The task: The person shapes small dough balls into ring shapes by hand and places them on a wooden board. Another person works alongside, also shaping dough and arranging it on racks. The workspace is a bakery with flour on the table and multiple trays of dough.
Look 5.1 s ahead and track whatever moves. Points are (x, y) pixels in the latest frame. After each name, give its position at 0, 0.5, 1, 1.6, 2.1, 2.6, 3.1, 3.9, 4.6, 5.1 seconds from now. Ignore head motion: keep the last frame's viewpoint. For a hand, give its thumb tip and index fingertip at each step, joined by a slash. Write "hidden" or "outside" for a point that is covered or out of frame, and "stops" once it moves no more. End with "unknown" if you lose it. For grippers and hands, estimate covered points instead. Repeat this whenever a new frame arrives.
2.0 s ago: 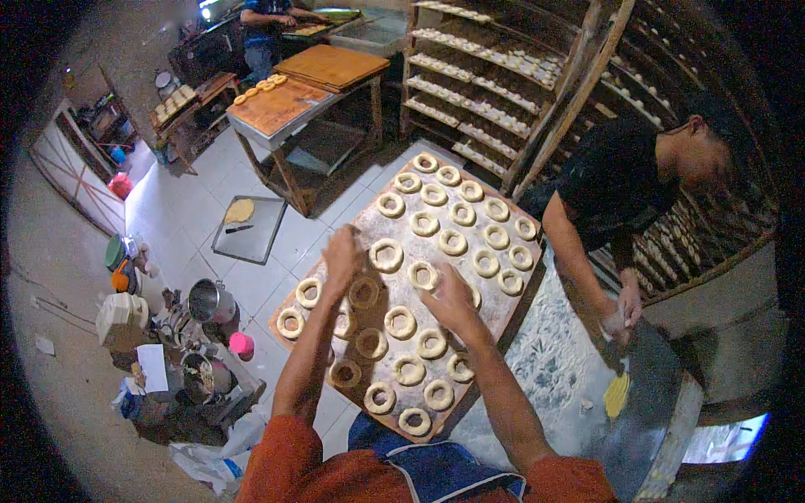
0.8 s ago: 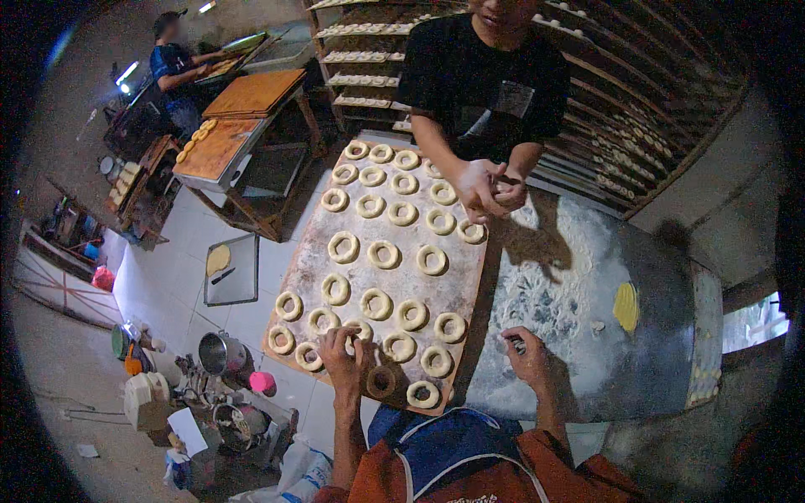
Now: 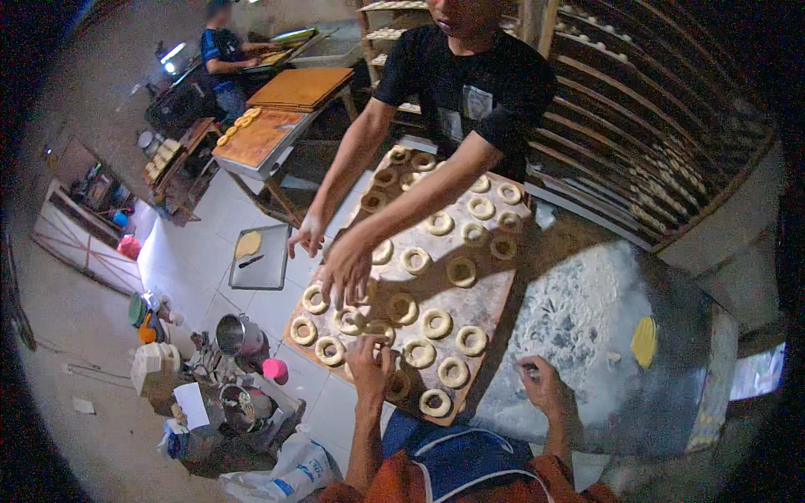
dough ball shaped into a ring: hidden hidden hidden hidden hidden (456, 376) (456, 376) (539, 324) (566, 351) (594, 376)
dough ball: hidden hidden hidden hidden hidden (442, 390) (449, 390) (491, 383) (537, 335) (537, 335)
left hand: (383, 348)/(383, 340) (399, 377)/(394, 371) (518, 440)/(512, 425) (531, 442)/(518, 419) (519, 432)/(515, 412) (521, 430)/(516, 416) (457, 402)/(446, 394) (507, 386)/(505, 375) (556, 351)/(556, 347) (583, 368)/(580, 358)
right hand: (524, 373)/(522, 364) (563, 375)/(561, 368) (628, 413)/(627, 413) (633, 419)/(628, 423) (633, 417)/(628, 423) (626, 415)/(627, 413) (499, 391)/(494, 378) (524, 326)/(534, 317) (558, 356)/(574, 335) (595, 381)/(597, 354)

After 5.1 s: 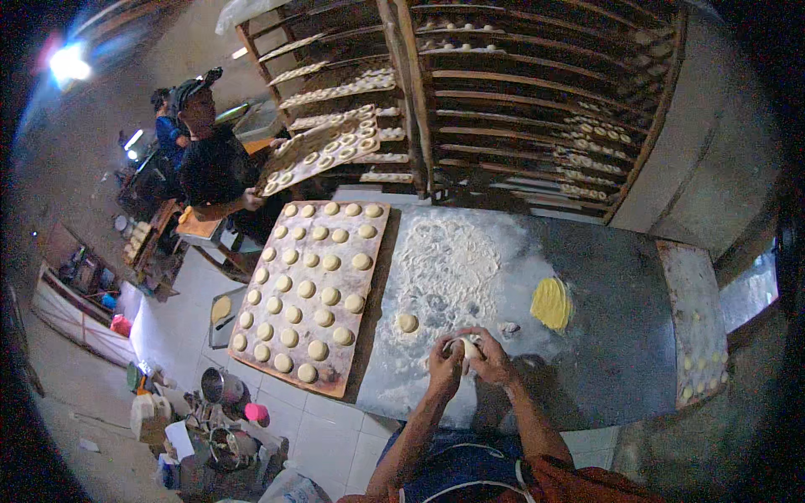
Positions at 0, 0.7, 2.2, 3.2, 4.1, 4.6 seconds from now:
dough ball shaped into a ring: (464, 348) (479, 359) (413, 395) (382, 418) outside outside
left hand: (465, 345)/(463, 338) (465, 350)/(466, 354) (393, 378)/(403, 386) (383, 402)/(391, 399) (431, 486)/(443, 491) outside
right hand: (472, 355)/(471, 328) (476, 351)/(475, 354) (414, 395)/(410, 388) (398, 398)/(402, 412) (448, 496)/(445, 498) outside

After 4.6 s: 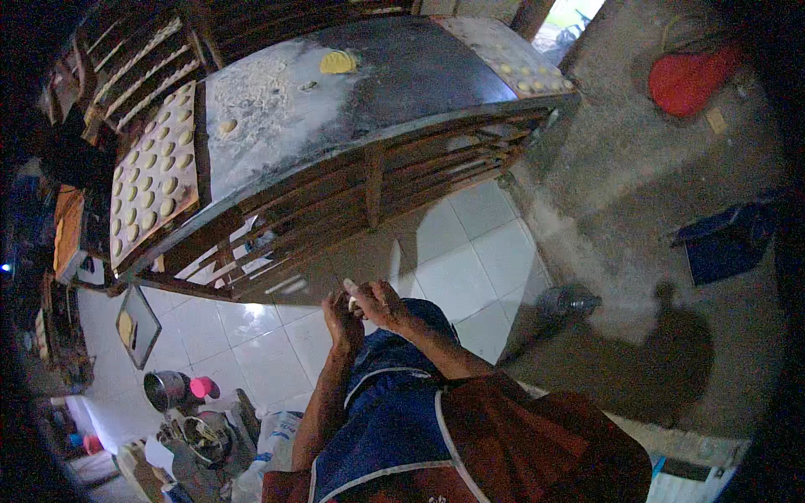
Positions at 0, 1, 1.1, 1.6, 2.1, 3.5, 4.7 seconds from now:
dough ball shaped into a ring: (355, 304) (278, 376) (261, 351) (204, 229) (190, 190) hidden (184, 196)
dough ball shaped into a ring: (179, 172) (179, 172) (179, 172) (179, 172) (179, 172) (218, 152) (261, 110)
left hand: (323, 293)/(346, 287) (253, 363)/(268, 360) (237, 352)/(250, 344) (192, 238)/(203, 239) (180, 203)/(178, 207) (188, 186)/(183, 184) (253, 115)/(254, 114)
right hand: (346, 291)/(348, 298) (279, 362)/(276, 347) (264, 349)/(259, 337) (205, 235)/(216, 238) (197, 192)/(201, 180) (220, 157)/(220, 152) (262, 117)/(256, 115)

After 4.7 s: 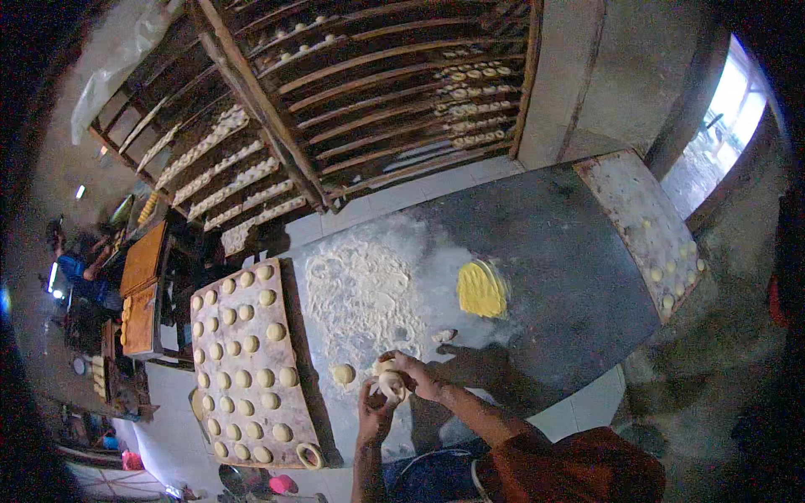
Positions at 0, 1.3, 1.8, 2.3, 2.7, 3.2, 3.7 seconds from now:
dough ball shaped into a ring: (391, 381) (337, 412) (316, 436) (293, 423) stops
dough ball shaped into a ring: (283, 433) (283, 433) (283, 433) (283, 433) (283, 431) (329, 387) (381, 341)
dough ball: (263, 454) (263, 454) (263, 454) (263, 454) (261, 451) (296, 446) hidden
left hand: (383, 390)/(381, 378) (325, 405)/(336, 409) (311, 422)/(310, 427) (304, 449)/(294, 445) (280, 451)/(270, 450) (307, 431)/(291, 421) (373, 356)/(368, 348)
right hand: (390, 376)/(380, 363) (340, 408)/(354, 405) (313, 431)/(317, 429) (322, 434)/(313, 416) (294, 433)/(280, 424) (332, 390)/(326, 380) (387, 342)/(389, 329)

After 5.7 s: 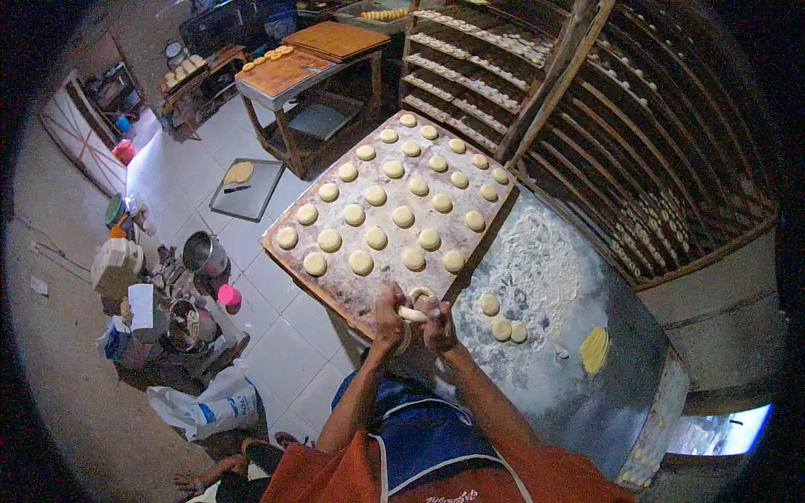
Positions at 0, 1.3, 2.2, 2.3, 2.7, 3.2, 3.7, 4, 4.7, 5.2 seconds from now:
dough ball shaped into a ring: (411, 313) (367, 306) stops
dough ball shaped into a ring: (413, 258) (409, 276) (536, 313) (540, 310) (493, 313) (398, 292) (413, 305) (424, 314) (448, 333) (396, 295)
dough ball: (361, 262) (344, 262) (520, 297) stops
left hand: (406, 294)/(403, 300) (363, 268)/(350, 264) (536, 312)/(531, 305) (532, 310)/(528, 305) (491, 320)/(487, 297) (402, 292)/(387, 281) (426, 298)/(414, 291) (439, 306)/(433, 305) (440, 317)/(444, 318) (382, 268)/(383, 283)
right hand: (418, 310)/(417, 301) (411, 281)/(412, 266) (535, 316)/(553, 303) (531, 316)/(550, 302) (509, 303)/(498, 290) (413, 282)/(409, 267) (438, 291)/(436, 272) (459, 306)/(457, 285) (458, 336)/(454, 338) (403, 293)/(404, 293)

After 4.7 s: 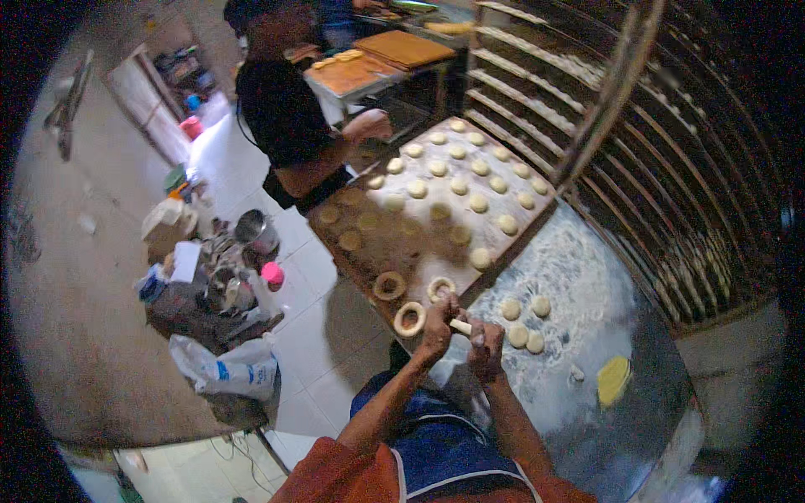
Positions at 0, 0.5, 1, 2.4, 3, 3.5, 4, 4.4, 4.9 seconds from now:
dough ball shaped into a ring: (460, 326) (417, 279) (416, 266) stops
dough ball shaped into a ring: (411, 227) (411, 227) (411, 227) (521, 366) (525, 369) (503, 342) (448, 306) (377, 289) (369, 266)
left hand: (458, 310)/(462, 313) (410, 253)/(409, 269) (413, 260)/(410, 250) (521, 360)/(524, 356) (522, 350)/(517, 350) (504, 318)/(499, 327) (431, 274)/(436, 289) (371, 274)/(372, 280) (362, 259)/(359, 255)
right hand: (468, 327)/(466, 332) (423, 276)/(426, 280) (427, 257)/(434, 240) (515, 373)/(529, 353) (531, 355)/(515, 362) (520, 327)/(503, 332) (462, 302)/(455, 310) (378, 279)/(381, 288) (380, 237)/(382, 218)

